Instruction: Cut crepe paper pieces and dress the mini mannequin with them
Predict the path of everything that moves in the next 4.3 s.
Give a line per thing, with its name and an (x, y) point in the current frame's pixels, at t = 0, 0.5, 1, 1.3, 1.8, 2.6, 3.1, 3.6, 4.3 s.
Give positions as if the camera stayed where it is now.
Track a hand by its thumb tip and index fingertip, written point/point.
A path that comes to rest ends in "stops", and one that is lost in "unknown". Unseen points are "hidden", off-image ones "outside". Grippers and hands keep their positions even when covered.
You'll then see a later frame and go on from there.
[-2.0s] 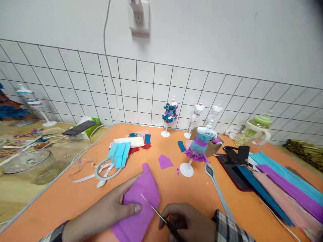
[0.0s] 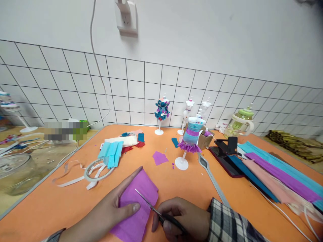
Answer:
black-handled scissors: (161, 216) (161, 209) (161, 211) (160, 212) (160, 213) (161, 213) (162, 212) (161, 214) (161, 219)
left hand: (137, 202)/(138, 169) (139, 187)/(135, 190) (141, 194)/(143, 181) (139, 194)/(141, 178) (138, 195)/(142, 179) (141, 197)/(139, 173) (142, 197)/(139, 175) (143, 200)/(141, 175) (145, 206)/(143, 175)
right hand: (159, 235)/(153, 232) (158, 227)/(156, 222) (158, 232)/(155, 225) (159, 228)/(157, 224) (157, 232)/(155, 228) (157, 230)/(155, 228) (158, 229)/(157, 227) (159, 232)/(158, 229) (159, 241)/(157, 233)

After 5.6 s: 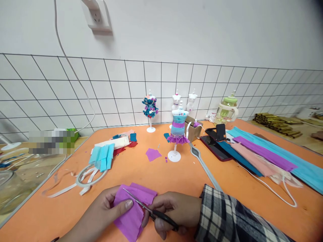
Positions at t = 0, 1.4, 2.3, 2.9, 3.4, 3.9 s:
black-handled scissors: (151, 212) (154, 212) (153, 218) (153, 213) stops
folded purple crepe paper sheet: (132, 212) (134, 215) (136, 221) (134, 217) (132, 217) (134, 224)
left hand: (134, 201)/(138, 202) (138, 209)/(141, 208) (141, 216)/(126, 222) (134, 207)/(140, 198) (134, 208)/(137, 213) (139, 208)/(139, 212)
right hand: (153, 235)/(143, 228) (154, 235)/(154, 206) outside/(155, 214) outside/(153, 209) (162, 240)/(156, 207) (156, 231)/(154, 207)

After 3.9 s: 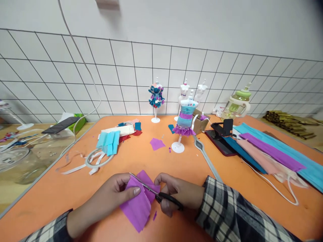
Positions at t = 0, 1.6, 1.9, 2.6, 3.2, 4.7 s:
black-handled scissors: (157, 194) (156, 199) (156, 201) (156, 204) (156, 202) (156, 192)
folded purple crepe paper sheet: (138, 203) (141, 206) (141, 208) (140, 210) (140, 209) (138, 195)
left hand: (143, 190)/(143, 193) (145, 196)/(147, 199) unknown
right hand: (160, 211)/(157, 190) (162, 220)/(145, 188) (160, 228)/(148, 192) (161, 238)/(149, 194) (157, 226)/(147, 193) (161, 227)/(149, 173)

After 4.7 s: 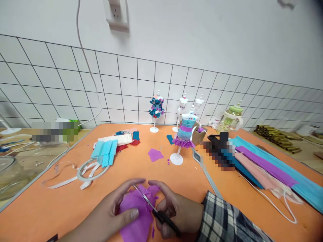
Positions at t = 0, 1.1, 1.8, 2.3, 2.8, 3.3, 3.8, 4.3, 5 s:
black-handled scissors: (155, 211) (156, 221) (153, 216) (155, 217) (153, 215) (154, 217) (154, 220) (154, 219) (155, 222)
folded purple crepe paper sheet: (137, 215) (135, 227) (134, 215) (135, 220) (131, 215) (133, 223) (135, 228) (134, 221) (135, 232)
left hand: (138, 211)/(146, 183) (143, 205)/(140, 213) (141, 201)/(136, 210) (143, 200)/(136, 210) (139, 193)/(135, 203) (141, 201)/(136, 208) (143, 207)/(136, 211) (143, 208)/(134, 215) (144, 212)/(138, 218)
right hand: outside/(148, 188) outside/(151, 188) outside/(142, 199) outside/(142, 198) outside/(141, 198) outside/(142, 195) outside/(142, 201) outside/(141, 201) outside/(146, 192)

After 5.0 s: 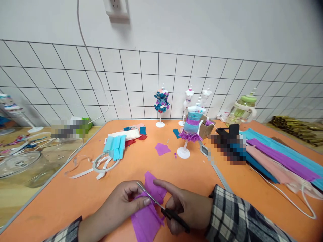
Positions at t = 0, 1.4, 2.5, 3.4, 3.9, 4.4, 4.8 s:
black-handled scissors: (164, 209) (165, 209) (206, 175) (202, 171) (199, 169) stops
folded purple crepe paper sheet: (146, 217) (146, 219) (123, 140) (123, 143) stops
purple crepe paper strip: (155, 186) (155, 187) (159, 180) (147, 172) stops
left hand: (152, 200)/(147, 205) (154, 200)/(150, 202) (119, 143)/(123, 134) (144, 177)/(147, 176) (144, 174)/(147, 175) stops
right hand: (165, 234)/(155, 183) (163, 231)/(152, 186) (207, 185)/(203, 169) (176, 159)/(174, 160) (155, 226)/(154, 221) (177, 173)/(168, 172) (181, 162)/(174, 158)

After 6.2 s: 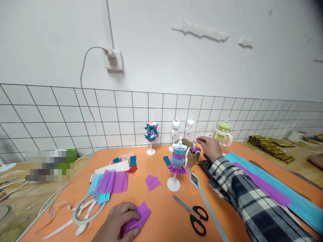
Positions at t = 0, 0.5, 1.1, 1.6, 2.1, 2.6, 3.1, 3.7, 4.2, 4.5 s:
purple crepe paper strip: (139, 218) (139, 219) (139, 221) (140, 213) (138, 214) (135, 210) (143, 220) (152, 240) (148, 229) (149, 231)
left hand: (139, 228)/(140, 223) (136, 229)/(139, 223) (128, 230)/(137, 226) (135, 217)/(139, 219) (137, 212)/(137, 221) (133, 208)/(133, 213) (136, 211)/(140, 213) outside/(148, 237) outside outside
right hand: (200, 139)/(197, 140) (201, 162)/(195, 165) (160, 177)/(157, 171) (187, 191)/(178, 175) (197, 145)/(194, 139) (208, 147)/(203, 134) (146, 216)/(148, 192) outside/(153, 236) (167, 234)/(162, 234) outside/(165, 232)

